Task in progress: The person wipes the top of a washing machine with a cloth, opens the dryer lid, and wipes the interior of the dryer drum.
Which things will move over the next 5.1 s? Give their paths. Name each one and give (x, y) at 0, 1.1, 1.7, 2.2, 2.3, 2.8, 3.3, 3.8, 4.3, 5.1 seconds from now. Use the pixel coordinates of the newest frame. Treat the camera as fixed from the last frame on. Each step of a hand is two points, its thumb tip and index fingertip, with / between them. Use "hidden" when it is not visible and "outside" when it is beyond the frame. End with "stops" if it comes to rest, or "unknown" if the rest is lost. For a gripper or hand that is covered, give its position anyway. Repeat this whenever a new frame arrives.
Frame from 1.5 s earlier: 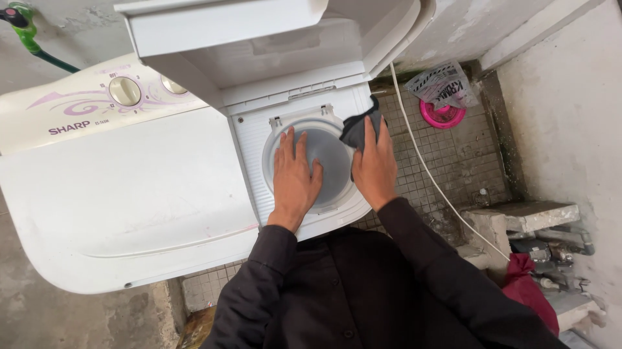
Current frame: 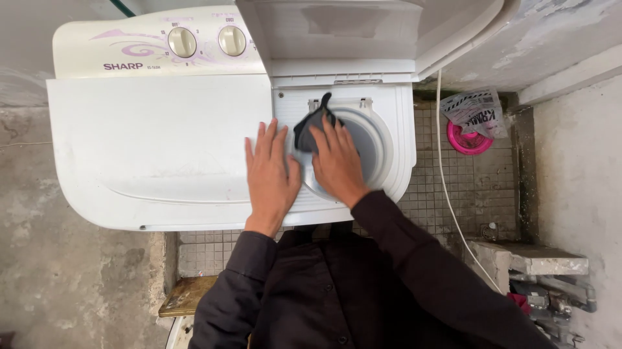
dark grey cloth: (314, 127) (323, 133) (308, 146) (324, 129) (320, 150) (321, 151) (308, 190) (353, 189) (357, 172) (347, 144)
left hand: (291, 157)/(285, 130) (265, 161)/(256, 127) (265, 158)/(255, 128) (289, 163)/(282, 137) (297, 169)/(293, 144) (299, 193)/(297, 169) (285, 211)/(273, 184) (290, 208)/(278, 182) (305, 193)/(300, 164) (293, 171)/(287, 140)
right hand: (315, 154)/(313, 126) (321, 163)/(321, 131) (307, 179)/(299, 148) (323, 160)/(318, 127) (331, 183)/(310, 156) (334, 171)/(313, 151) (318, 213)/(301, 192) (369, 207)/(355, 196) (359, 200)/(347, 175) (345, 170)/(336, 143)

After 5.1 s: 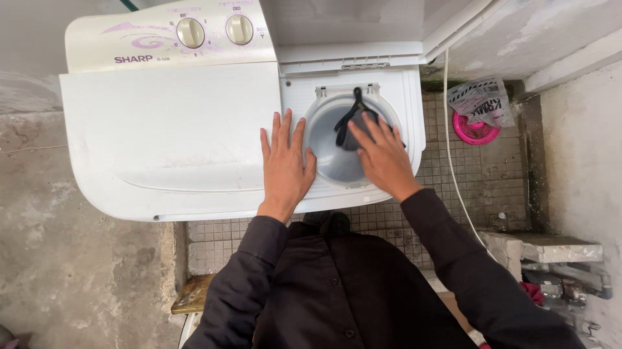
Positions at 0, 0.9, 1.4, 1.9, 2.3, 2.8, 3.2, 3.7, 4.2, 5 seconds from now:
dark grey cloth: (360, 125) (370, 106) (325, 107) (331, 113) (400, 102) (408, 148) (446, 134) (404, 41) (385, 51) (412, 49)
round translucent inner dryer lid: (348, 142) (348, 142) (348, 142) (348, 142) (348, 142) (358, 136) (371, 117) (364, 54) (360, 52) (365, 53)
left hand: (307, 151)/(301, 119) (304, 143)/(297, 110) (297, 141)/(289, 108) (301, 139)/(295, 107) (343, 148)/(348, 123) (363, 186)/(363, 176) (387, 134)/(361, 122) (344, 57)/(345, 39) (326, 92)/(316, 39) (323, 92)/(320, 42)
right hand: (357, 151)/(348, 124) (368, 132)/(364, 103) (326, 136)/(315, 105) (332, 145)/(321, 115) (395, 128)/(397, 98) (412, 166)/(407, 140) (448, 137)/(453, 115) (406, 63)/(416, 35) (387, 65)/(391, 41) (411, 63)/(413, 42)

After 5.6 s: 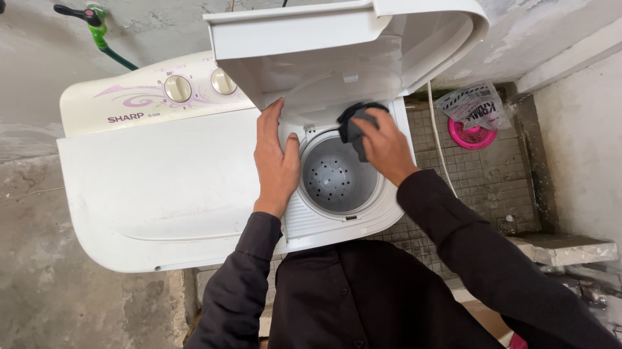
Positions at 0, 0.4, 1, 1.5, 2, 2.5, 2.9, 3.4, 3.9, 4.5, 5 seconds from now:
dark grey cloth: (360, 124) (318, 101) (380, 97) (335, 125) (359, 163) (354, 196) (333, 178) (311, 174) (331, 219) (313, 188) (312, 180)
round translucent inner dryer lid: (334, 99) (332, 97) (330, 101) (338, 96) (339, 111) stops
left hand: (290, 139)/(280, 101) (291, 139)/(280, 101) (292, 139)/(281, 101) (291, 139)/(278, 100) (298, 157)/(271, 123) (311, 199)/(296, 167) (311, 197)/(290, 165) stops
right hand: (366, 136)/(355, 121) (328, 119)/(317, 101) (382, 111)/(377, 91) (344, 137)/(332, 130) (362, 161)/(352, 151) (362, 182)/(353, 174) (346, 167)/(339, 163) (309, 171)/(309, 164) (312, 201)/(306, 198) (312, 178)/(315, 173) (309, 177)/(315, 172)

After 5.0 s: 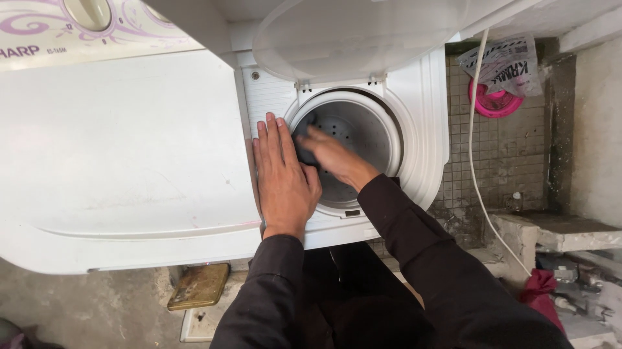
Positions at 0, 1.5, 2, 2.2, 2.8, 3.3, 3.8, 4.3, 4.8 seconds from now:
dark grey cloth: (306, 141) (328, 187) (327, 126) (313, 132) (327, 188) (313, 132) (336, 196) (318, 133) (328, 194)
right hand: (302, 137)/(310, 130) (307, 179)/(313, 179) (348, 105)/(337, 105) (322, 112)/(318, 106) (301, 172)/(305, 169) (325, 115)/(334, 109) (315, 190)/(323, 186) (330, 118)/(328, 111) (302, 171)/(299, 158)

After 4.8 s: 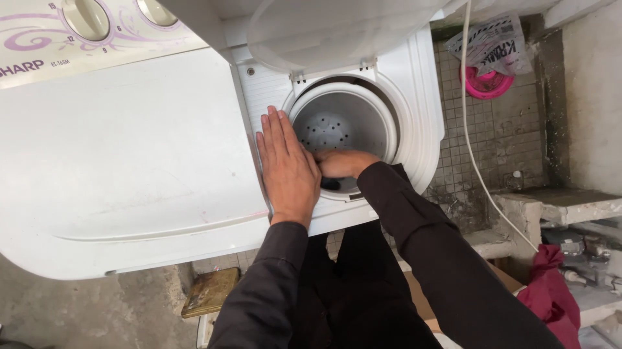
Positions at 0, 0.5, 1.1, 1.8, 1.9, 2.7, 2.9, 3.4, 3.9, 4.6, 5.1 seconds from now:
dark grey cloth: (329, 181) (337, 179) (312, 124) (306, 152) (314, 125) (332, 162) (323, 124) (339, 179) (345, 88) (387, 138) (420, 99)
left hand: (301, 149)/(278, 111) (314, 158)/(280, 120) (312, 155)/(277, 116) (312, 156)/(278, 117) (312, 156)/(279, 117) (309, 153)/(280, 115) (309, 150)/(280, 116) (308, 149)/(281, 118) (307, 148)/(279, 117) (314, 151)/(281, 120) (317, 152)/(285, 118)
right hand: (302, 161)/(298, 149) (327, 174)/(322, 169) (318, 100)/(310, 98) (310, 153)/(308, 147) (318, 115)/(321, 109) (327, 159)/(313, 152) (335, 127)/(324, 104) (347, 198)/(329, 173) (367, 111)/(349, 90) (400, 153)/(392, 130) (406, 127)/(427, 85)

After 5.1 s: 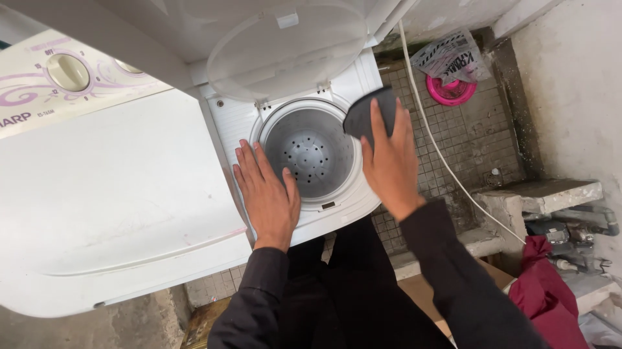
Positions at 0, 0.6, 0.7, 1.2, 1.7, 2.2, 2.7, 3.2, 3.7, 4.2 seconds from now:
dark grey cloth: (370, 114) (361, 76) (363, 92) (331, 193) (250, 201) (225, 126) (250, 181) (260, 152) (305, 197) (322, 143)
left hand: (286, 170)/(254, 143) (286, 171)/(255, 143) (284, 171)/(255, 143) (292, 183)/(264, 153) (219, 213)/(201, 181) (220, 211)/(203, 181) (223, 208)/(205, 180) (225, 208)/(205, 180) (282, 201)/(275, 163) (283, 193)/(258, 158)
right hand: (363, 140)/(374, 102) (359, 98)/(366, 60) (364, 116)/(366, 78) (337, 216)/(327, 187) (265, 227)/(242, 192) (234, 154)/(223, 117) (263, 211)/(252, 173) (255, 170)/(269, 144) (300, 206)/(293, 190) (338, 165)/(323, 137)

